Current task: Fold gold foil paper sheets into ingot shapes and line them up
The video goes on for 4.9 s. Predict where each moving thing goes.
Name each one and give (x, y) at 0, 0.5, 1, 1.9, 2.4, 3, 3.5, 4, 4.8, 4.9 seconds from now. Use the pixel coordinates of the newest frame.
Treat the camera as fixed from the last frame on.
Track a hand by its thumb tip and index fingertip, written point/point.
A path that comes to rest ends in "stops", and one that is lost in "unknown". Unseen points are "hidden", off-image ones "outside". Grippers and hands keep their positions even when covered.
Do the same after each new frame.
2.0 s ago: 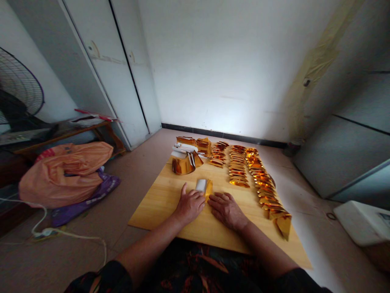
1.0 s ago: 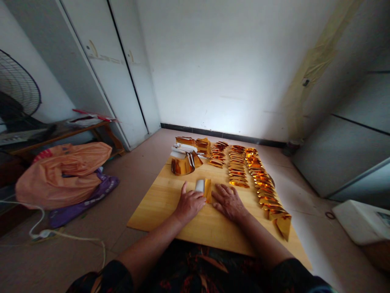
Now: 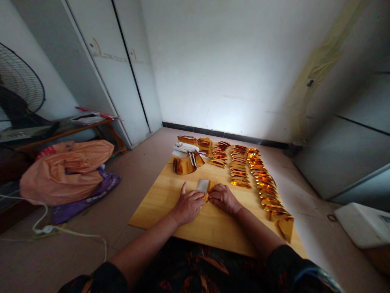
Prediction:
left hand: (201, 204)/(207, 204) (198, 204)/(206, 203) (200, 207)/(208, 201) (202, 207)/(207, 203) (203, 207)/(207, 203) (203, 197)/(207, 198) (199, 197)/(199, 196) (198, 194)/(199, 194) (198, 201)/(203, 197) (198, 201)/(204, 197)
right hand: (210, 199)/(208, 199) (209, 194)/(209, 196) (210, 194)/(209, 196) (210, 193)/(209, 194) (215, 192)/(211, 192) (211, 193)/(209, 193) (207, 200)/(207, 200) (208, 196)/(209, 199) (210, 195)/(210, 197) (210, 193)/(209, 195)

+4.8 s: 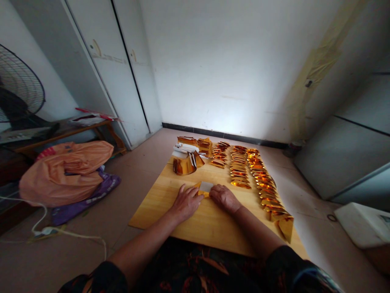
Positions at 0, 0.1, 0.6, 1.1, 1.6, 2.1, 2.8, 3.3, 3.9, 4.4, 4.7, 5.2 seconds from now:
right hand: (210, 196)/(210, 198) (211, 194)/(210, 196) (208, 192)/(210, 192) (209, 193)/(210, 192) (212, 191)/(211, 190) (214, 189)/(209, 188) (211, 199)/(208, 193) (208, 194)/(205, 196) (208, 195)/(206, 196) (206, 197)/(204, 197) (210, 193)/(205, 193) (207, 197)/(205, 198)

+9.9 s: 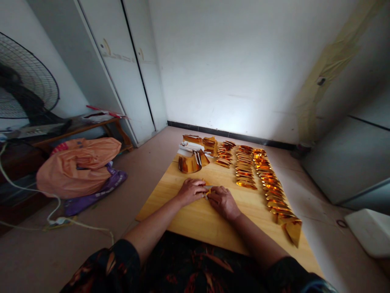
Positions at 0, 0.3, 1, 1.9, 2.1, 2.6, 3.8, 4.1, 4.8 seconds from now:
right hand: (209, 198)/(207, 197) (209, 198)/(207, 198) (210, 198)/(207, 197) (210, 199)/(207, 197) (210, 198)/(207, 196) (210, 200)/(207, 199) (213, 198)/(214, 201) stops

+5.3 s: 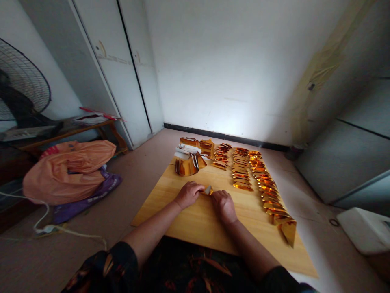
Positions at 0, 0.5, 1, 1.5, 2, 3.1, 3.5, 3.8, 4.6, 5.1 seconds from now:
left hand: (198, 192)/(205, 191) (200, 190)/(206, 188) (202, 187)/(208, 180) (203, 186)/(209, 180) (202, 186)/(208, 180) (206, 190)/(207, 192) (205, 189)/(207, 188) stops
right hand: (214, 196)/(212, 200) (216, 194)/(213, 195) (217, 191)/(215, 191) (217, 191)/(216, 192) (217, 191)/(216, 192) (217, 191)/(214, 190) (216, 191)/(213, 192) (211, 190)/(214, 190) (210, 193)/(214, 189) (219, 194)/(219, 194)

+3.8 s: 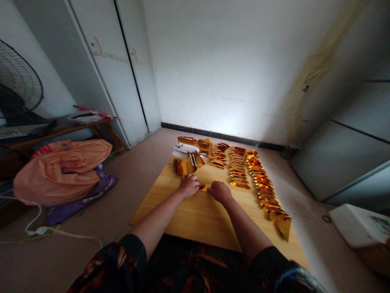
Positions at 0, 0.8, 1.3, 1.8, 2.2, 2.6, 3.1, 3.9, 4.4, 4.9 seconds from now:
gold foil paper sheet: (205, 187) (207, 187) (208, 188) (209, 188) (209, 188) (206, 188) (209, 188) (212, 186) (214, 181) (213, 182)
right hand: (209, 189)/(212, 189) (208, 191)/(212, 187) (217, 193)/(216, 192) (223, 194)/(221, 195) (219, 187)/(220, 188) (206, 189)/(210, 188) (216, 192)/(214, 186) (214, 187)/(215, 178) stops

